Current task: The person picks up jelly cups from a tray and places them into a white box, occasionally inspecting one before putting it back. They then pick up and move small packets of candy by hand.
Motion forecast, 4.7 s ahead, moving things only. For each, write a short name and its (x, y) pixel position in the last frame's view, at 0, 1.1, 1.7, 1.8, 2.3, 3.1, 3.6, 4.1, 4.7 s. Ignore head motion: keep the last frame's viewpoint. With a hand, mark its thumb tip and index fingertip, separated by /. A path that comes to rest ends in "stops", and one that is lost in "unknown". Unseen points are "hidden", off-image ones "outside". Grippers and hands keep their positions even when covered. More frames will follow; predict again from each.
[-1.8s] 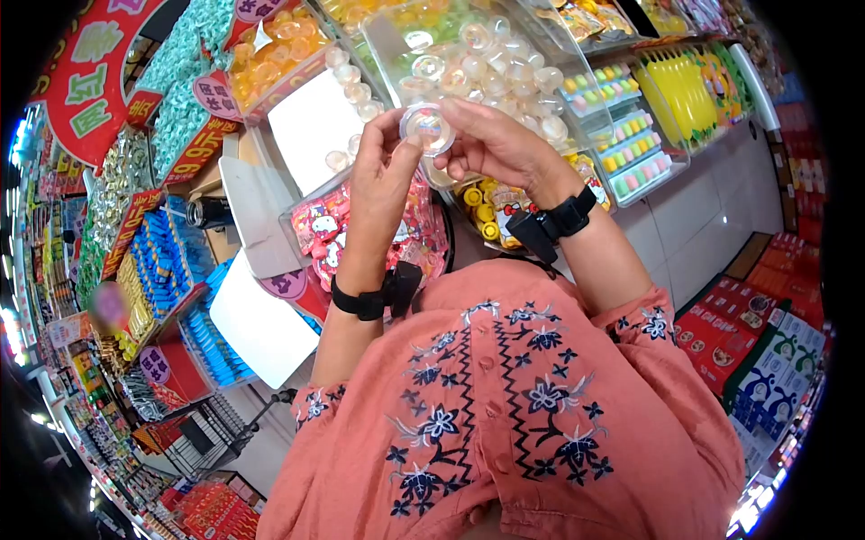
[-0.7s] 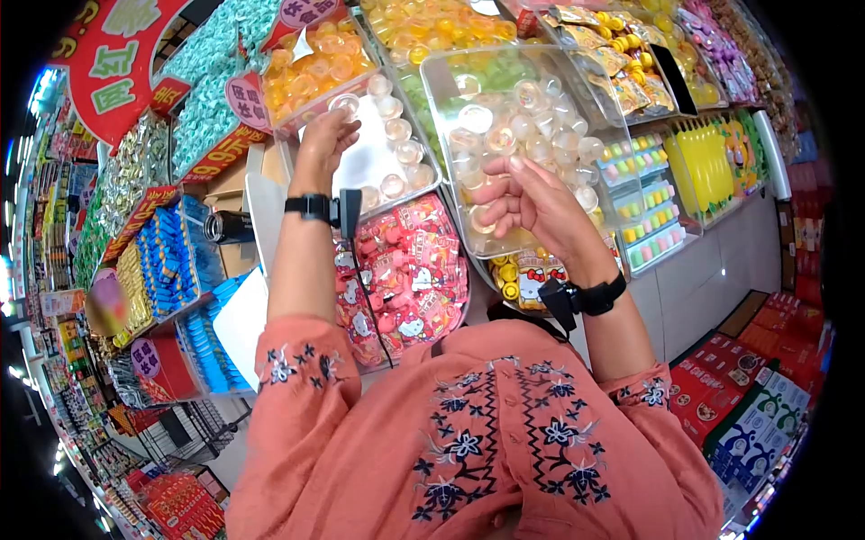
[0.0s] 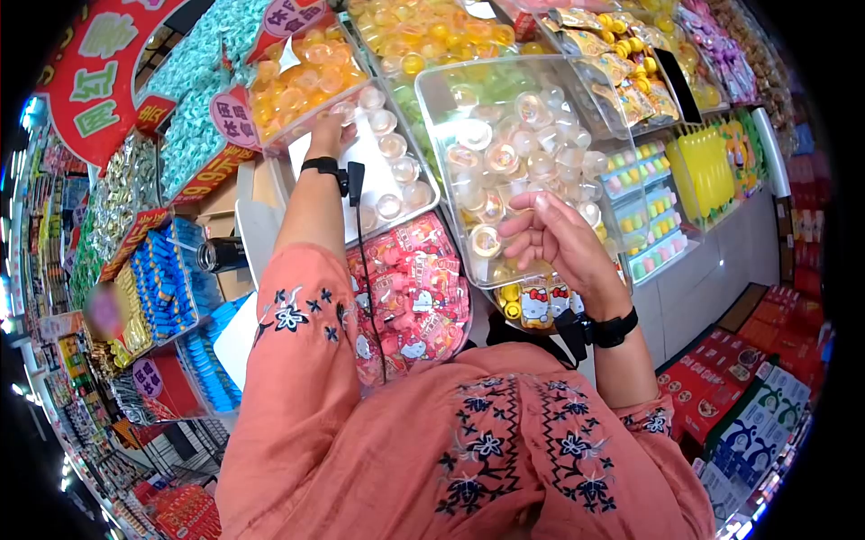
clear pale jelly cup: hidden hidden hidden hidden (495, 209) (502, 246) (482, 229) (348, 143) (357, 142)
left hand: (341, 113)/(344, 110) (336, 104)/(333, 109) (490, 197)/(482, 170) (497, 207)/(488, 179) (483, 222)/(477, 199) (498, 243)/(482, 200) (459, 205)/(468, 192) (346, 134)/(348, 130) (353, 137)/(357, 134)

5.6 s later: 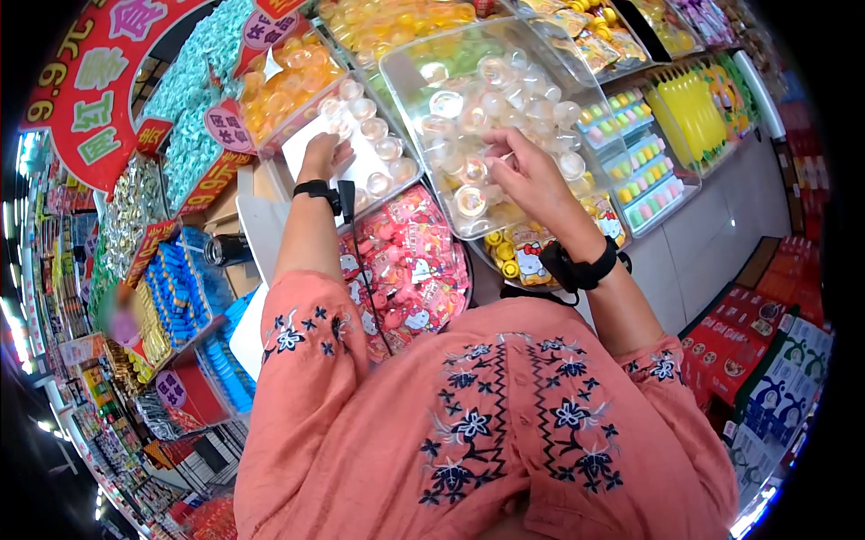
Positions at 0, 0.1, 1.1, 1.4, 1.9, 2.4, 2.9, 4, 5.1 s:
clear pale jelly cup: hidden hidden (443, 144) (445, 155) (457, 177) (474, 183) (467, 187) (445, 185) (437, 185)
left hand: (338, 133)/(339, 131) (333, 133)/(333, 132) (408, 189)/(409, 177) (405, 191)/(406, 180) (400, 197)/(408, 183) (466, 219)/(443, 177) (465, 227)/(442, 184) (455, 218)/(432, 179) (455, 218)/(429, 179)
right hand: (491, 164)/(487, 142) (494, 163)/(490, 139) (441, 158)/(443, 127) (439, 173)/(441, 153) (462, 158)/(452, 170) (481, 152)/(456, 182) (467, 148)/(442, 196) (454, 151)/(427, 184) (444, 147)/(421, 184)

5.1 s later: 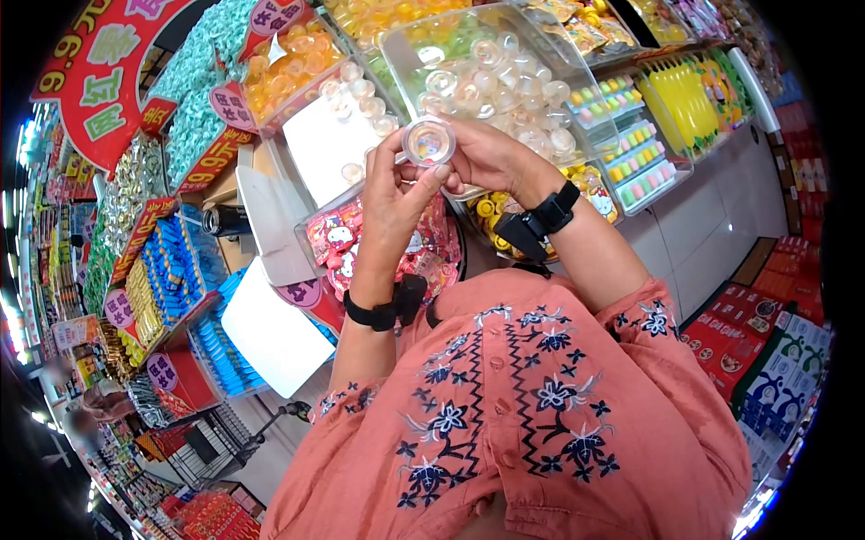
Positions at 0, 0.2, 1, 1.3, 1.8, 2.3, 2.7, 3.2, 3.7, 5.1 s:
clear pale jelly cup: (428, 142) (425, 139) (417, 142) (418, 145) (380, 137) (314, 86) (322, 87) (325, 87) hidden hidden
left hand: (445, 170)/(421, 136) (443, 167)/(414, 130) (439, 168)/(410, 128) (439, 170)/(411, 131) (392, 145)/(381, 122) (315, 76)/(321, 84) (335, 88)/(319, 97) (333, 85)/(320, 91) (338, 61)/(325, 55) (395, 115)/(422, 113)
right hand: (436, 107)/(413, 142) (431, 105)/(408, 142) (428, 107)/(414, 146) (430, 108)/(416, 148) (433, 107)/(421, 142) (453, 99)/(441, 130) (461, 101)/(447, 127) (466, 106)/(453, 130) (482, 117)/(473, 120) (462, 118)/(450, 120)

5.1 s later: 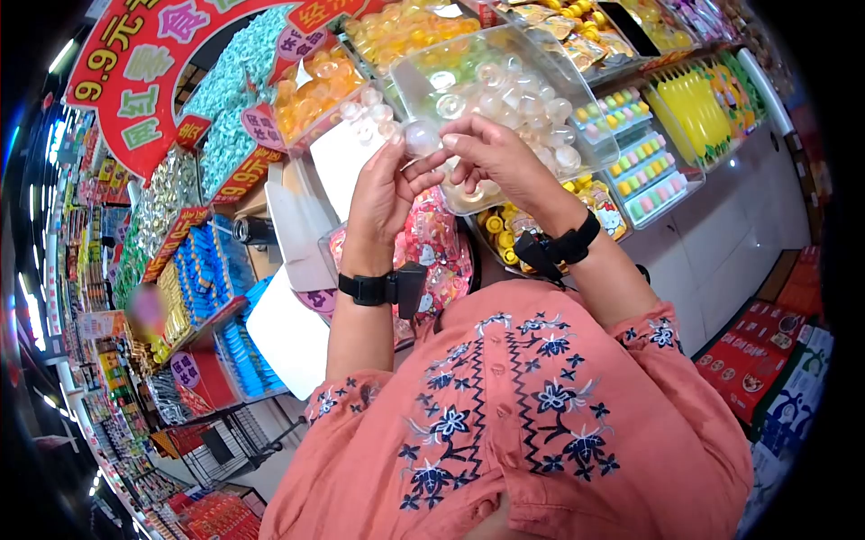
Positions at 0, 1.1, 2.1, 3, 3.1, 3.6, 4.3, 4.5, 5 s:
clear pale jelly cup: (422, 138) (419, 160) (350, 110) stops
left hand: (396, 138)/(421, 135) (437, 170)/(414, 138) (363, 128)/(350, 117) (357, 110)/(340, 107) (359, 91)/(349, 88) (483, 183)/(478, 166) (486, 187)/(472, 172) (478, 183)/(473, 173) (482, 188)/(479, 163)
right hand: (452, 138)/(446, 140) (442, 148)/(443, 163) (473, 133)/(464, 144) (486, 132)/(478, 139) (498, 124)/(491, 127) (501, 154)/(502, 147) (498, 170)/(496, 163) (497, 170)/(497, 165) (493, 174)/(486, 159)

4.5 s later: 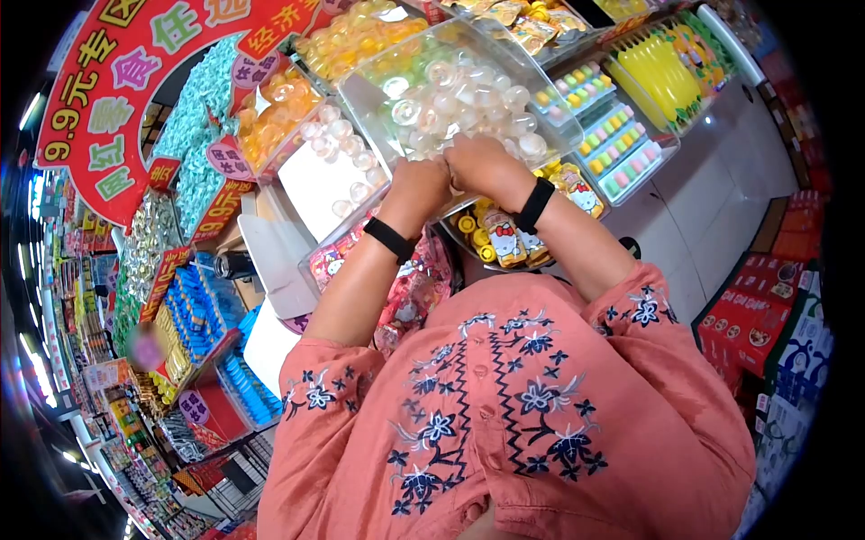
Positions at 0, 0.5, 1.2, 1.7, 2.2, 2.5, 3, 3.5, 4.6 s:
clear pale jelly cup: hidden hidden (398, 133) (375, 141) (267, 142) (286, 155) (296, 150) stops
clear pale jelly cup: hidden (458, 179) (438, 129) (415, 142) (424, 146) (428, 150) (426, 150) (423, 137) (350, 151)
left hand: (442, 186)/(436, 177) (447, 191)/(440, 167) (392, 126)/(408, 123) (367, 141)/(379, 130) (266, 143)/(271, 138) (287, 153)/(289, 150) (294, 153)/(297, 151) (261, 142)/(263, 141) (351, 149)/(343, 131)
right hand: (459, 170)/(458, 165) (456, 175)/(447, 161) (447, 104)/(422, 117) (421, 113)/(399, 130) (426, 121)/(412, 139) (429, 124)/(415, 139) (427, 122)/(412, 140) (433, 116)/(412, 127) (391, 130)/(381, 138)

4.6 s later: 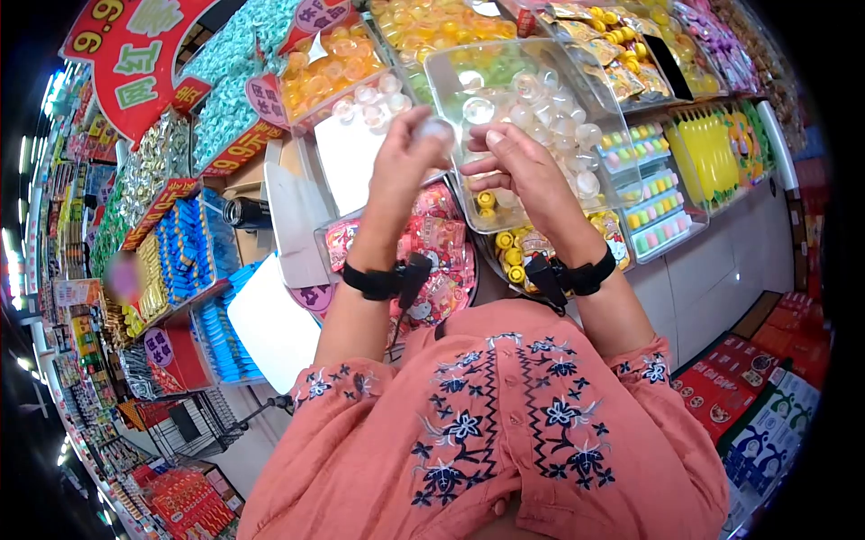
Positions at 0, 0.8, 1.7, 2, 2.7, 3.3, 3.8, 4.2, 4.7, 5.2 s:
clear pale jelly cup: (434, 135) (341, 109) stops
clear pale jelly cup: hidden hidden hidden hidden (522, 130) (533, 153) (486, 183) (483, 187) (492, 189) (492, 192)
left hand: (439, 134)/(430, 111) (335, 96)/(333, 96) (338, 74)/(331, 76) (493, 111)/(478, 82) (517, 149)/(503, 120) (535, 163)/(515, 128) (465, 177)/(467, 168) (464, 196)/(462, 197) (474, 202)/(480, 212) (473, 201)/(479, 210)
right hand: (495, 133)/(474, 135) (502, 132)/(488, 139) (508, 147)/(500, 145) (544, 143)/(535, 133) (560, 153)/(552, 138) (560, 146)/(535, 133) (513, 166)/(486, 162) (497, 150)/(479, 182) (490, 147)/(483, 187) (490, 152)/(482, 190)

